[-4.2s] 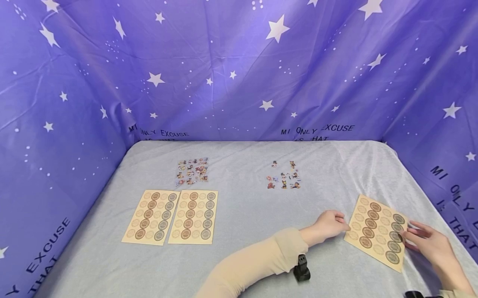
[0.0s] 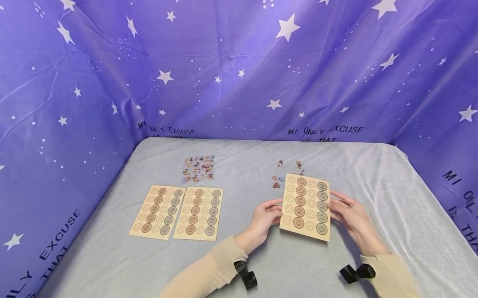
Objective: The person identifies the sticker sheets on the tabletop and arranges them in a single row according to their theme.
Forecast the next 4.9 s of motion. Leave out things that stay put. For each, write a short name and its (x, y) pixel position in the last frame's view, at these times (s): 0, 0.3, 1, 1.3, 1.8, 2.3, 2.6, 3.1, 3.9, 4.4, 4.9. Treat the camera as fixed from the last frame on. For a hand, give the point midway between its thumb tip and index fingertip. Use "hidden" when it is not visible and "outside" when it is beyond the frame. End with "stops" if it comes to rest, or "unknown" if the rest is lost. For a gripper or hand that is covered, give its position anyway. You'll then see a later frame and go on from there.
tan sheet of round stickers: (305, 207) (297, 205) (278, 205) (270, 206) (260, 210) (251, 214) (247, 215) stops
left hand: (288, 209) (280, 207) (260, 208) (252, 209) (243, 212) (234, 216) (231, 216) (228, 218) (228, 217) (229, 213) (239, 206)
right hand: (332, 199) (322, 197) (303, 197) (295, 199) (286, 202) (277, 206) (273, 208) (269, 208) (267, 209) (272, 208) (284, 204)

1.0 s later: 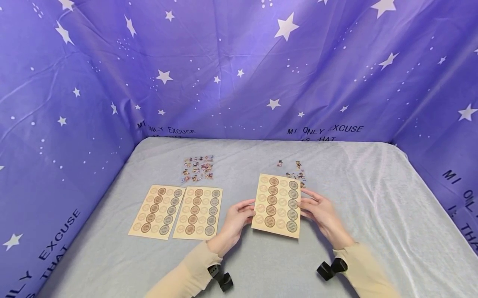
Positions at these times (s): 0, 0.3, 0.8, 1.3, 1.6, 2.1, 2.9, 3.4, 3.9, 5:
tan sheet of round stickers: (277, 204) (269, 206) (259, 209) (250, 214) (247, 215) stops
left hand: (259, 208) (252, 209) (242, 212) (234, 216) (230, 216) (228, 218) (227, 217) (228, 213) (239, 205) (262, 183)
right hand: (302, 197) (295, 199) (286, 202) (277, 206) (272, 207) (269, 207) (267, 208) (271, 208) (284, 203) (307, 184)

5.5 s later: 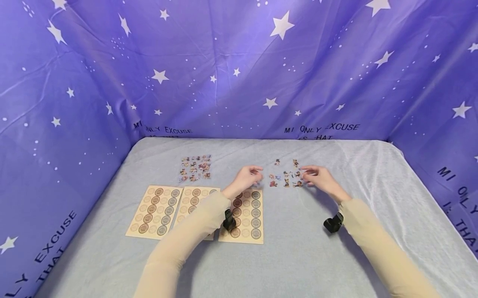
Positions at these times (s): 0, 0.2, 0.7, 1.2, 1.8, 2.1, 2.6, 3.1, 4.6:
clear sheet with sparse cartoon stickers: (286, 173) (286, 173) (286, 173) (286, 173) (287, 173) (287, 173) (289, 175) (291, 178) (289, 200)
left hand: (266, 173) (268, 170) (270, 166) (272, 168) (270, 168) (270, 169) (276, 170) (275, 171) (272, 192)
right hand: (307, 172) (308, 170) (309, 165) (307, 165) (308, 168) (309, 169) (310, 170) (313, 173) (315, 195)

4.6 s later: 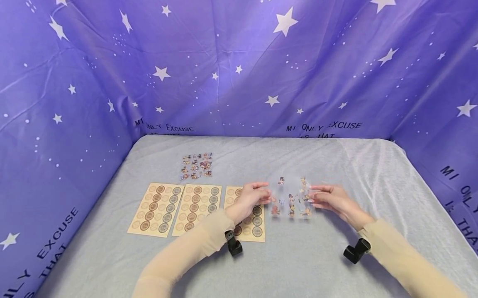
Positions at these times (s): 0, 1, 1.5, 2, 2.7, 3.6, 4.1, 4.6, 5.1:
clear sheet with sparse cartoon stickers: (291, 198) (292, 211) (292, 213) stops
left hand: (274, 190) (275, 204) (275, 206) (274, 206) (255, 197) (219, 184) (202, 179) (187, 173) (179, 166)
right hand: (317, 193) (316, 207) (316, 210) (317, 210) (304, 200) (273, 187) (255, 180) (237, 175) (226, 169)

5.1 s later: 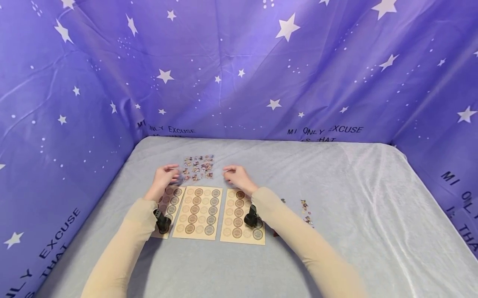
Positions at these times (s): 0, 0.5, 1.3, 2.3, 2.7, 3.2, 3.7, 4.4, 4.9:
clear sheet full of cartoon stickers: (198, 168) (198, 168) (198, 168) (198, 168) (199, 168) (200, 168) (206, 167) (216, 169) (226, 171)
left hand: (180, 168) (179, 166) (181, 167) (186, 170) (184, 169) (184, 167) (190, 166) (200, 168) (210, 171)
right hand: (227, 172) (219, 169) (216, 169) (218, 171) (218, 172) (218, 172) (225, 173) (237, 174) (248, 177)

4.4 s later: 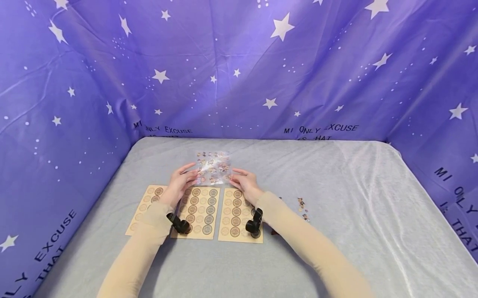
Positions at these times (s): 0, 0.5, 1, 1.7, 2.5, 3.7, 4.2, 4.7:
clear sheet full of cartoon stickers: (213, 168) (222, 170) (236, 174) (260, 178) (285, 185) (319, 197) (331, 203) (337, 208)
left hand: (197, 168) (207, 171) (221, 174) (245, 178) (269, 184) (303, 195) (315, 202) (321, 208)
right hand: (234, 173) (245, 176) (260, 181) (288, 186) (312, 195) (351, 208) (363, 214) (371, 219)

